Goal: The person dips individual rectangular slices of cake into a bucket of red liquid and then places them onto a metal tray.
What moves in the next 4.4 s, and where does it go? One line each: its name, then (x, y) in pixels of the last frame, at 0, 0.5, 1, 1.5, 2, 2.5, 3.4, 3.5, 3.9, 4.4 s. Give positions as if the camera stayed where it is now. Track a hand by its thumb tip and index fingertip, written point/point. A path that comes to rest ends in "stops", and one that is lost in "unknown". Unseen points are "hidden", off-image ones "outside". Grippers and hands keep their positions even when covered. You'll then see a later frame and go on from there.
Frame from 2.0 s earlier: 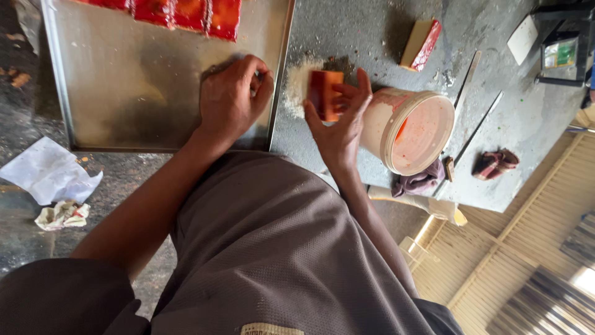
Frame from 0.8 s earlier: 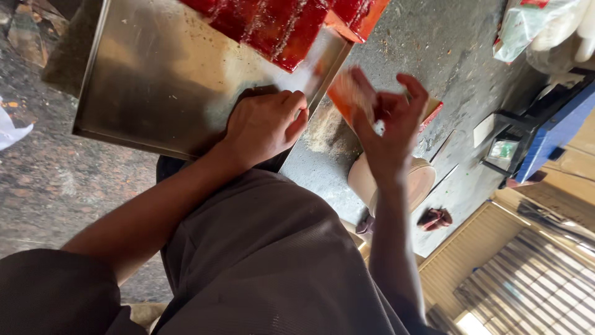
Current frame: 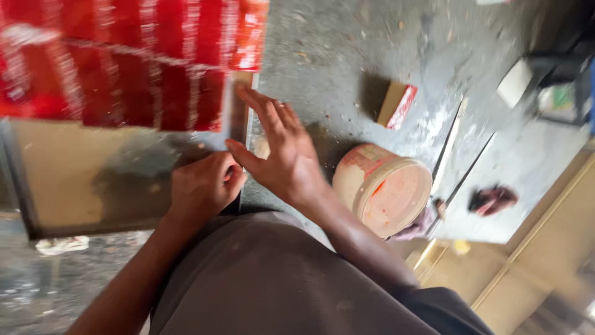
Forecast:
red-glazed cake slice: (397, 104) (397, 104) (423, 75) (432, 184) (436, 198) (441, 193) (433, 204) (425, 198) (415, 168) (378, 130)
white plastic bucket: (383, 191) (383, 191) (383, 191) (383, 191) (383, 191) (383, 191) (395, 171) (397, 174) (437, 165) (444, 144)
left hand: (242, 167)/(233, 165) (224, 166)/(220, 170) (237, 149)/(232, 153) (239, 145)/(231, 143) (240, 139)/(225, 128) (242, 141)/(229, 129) (359, 172)/(348, 151) (361, 173)/(353, 152) (393, 159)/(399, 130) (398, 144)/(405, 116)
right hand: (231, 140)/(255, 77) (381, 104)/(438, 49) (416, 97)/(453, 78) (429, 206)/(459, 171) (434, 220)/(461, 185) (439, 215)/(470, 179) (427, 225)/(461, 198) (418, 219)/(453, 193) (408, 189)/(441, 157) (382, 126)/(393, 101)

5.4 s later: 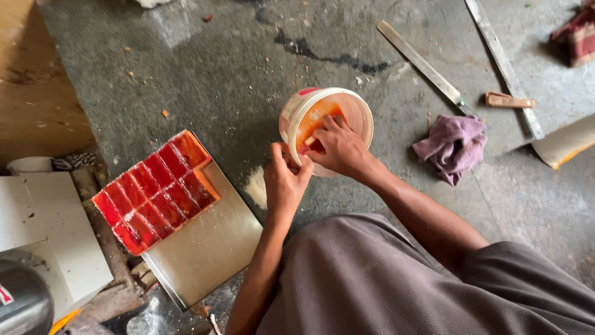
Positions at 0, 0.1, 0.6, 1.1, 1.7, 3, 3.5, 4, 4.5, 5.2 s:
red-glazed cake slice: (316, 138) (317, 140) (318, 139) (319, 145) (321, 145) (331, 147) (320, 150) (314, 149) (322, 150) (314, 149)
white plastic bucket: (327, 129) (329, 136) (330, 148) (325, 150) (324, 151) (341, 147) (331, 149) (332, 143) (328, 144) (322, 144)
left hand: (309, 157)/(293, 152) (309, 160)/(293, 155) (310, 166)/(295, 161) (309, 168)/(292, 161) (308, 174)/(293, 166) (324, 164)/(310, 156) (309, 178)/(301, 169) (320, 175)/(304, 169) (317, 172)/(303, 171) (310, 170)/(301, 167)
right hand: (310, 157)/(313, 145) (309, 156)/(314, 144) (313, 124)/(321, 123) (324, 158)/(316, 144) (334, 162)/(320, 147) (339, 157)/(330, 147) (335, 161)/(321, 145) (306, 159)/(321, 139) (327, 153)/(311, 127) (313, 166)/(313, 131)

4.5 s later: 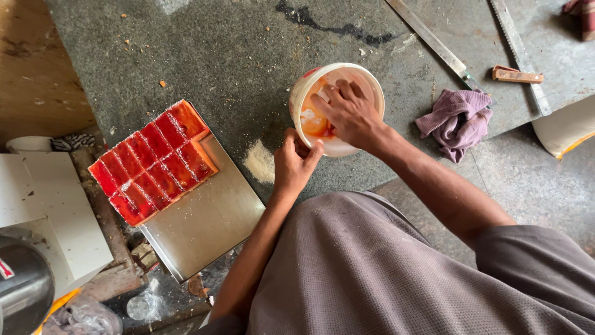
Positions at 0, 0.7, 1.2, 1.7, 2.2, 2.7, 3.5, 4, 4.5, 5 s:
red-glazed cake slice: (327, 121) (318, 120) (323, 120) (333, 106) (327, 100) (269, 143) (262, 140) (229, 134) (209, 135) (198, 137)
white plastic bucket: (337, 108) (330, 108) (338, 117) (320, 111) (319, 109) (332, 91) stops
left hand: (321, 142)/(308, 141) (315, 141)/(306, 138) (321, 143)/(308, 134) (317, 135)/(300, 128) (320, 151)/(314, 148) (257, 178)/(253, 170) (241, 199)/(231, 192) (240, 193)/(231, 185) (185, 214)/(178, 211) (184, 231)/(168, 238)
right hand: (332, 124)/(317, 96) (317, 137)/(318, 100) (343, 123)/(318, 103) (341, 111)/(329, 76) (333, 103)/(332, 66) (283, 136)/(270, 103) (304, 126)/(264, 100) (253, 133)/(246, 86) (237, 142)/(219, 109) (267, 158)/(251, 148)

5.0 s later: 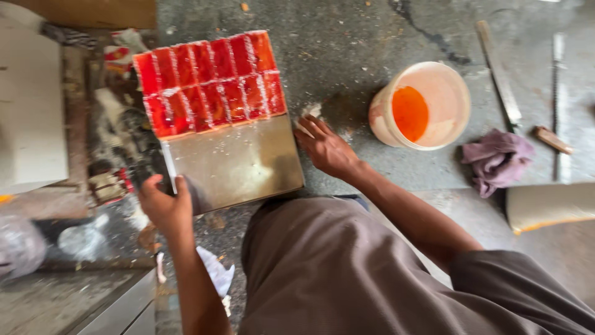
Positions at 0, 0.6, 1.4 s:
left hand: (179, 177)/(158, 177) (139, 158)/(122, 151) (117, 197)/(122, 191)
right hand: (307, 148)/(297, 130) (298, 136)/(296, 131) (245, 129)/(257, 122)

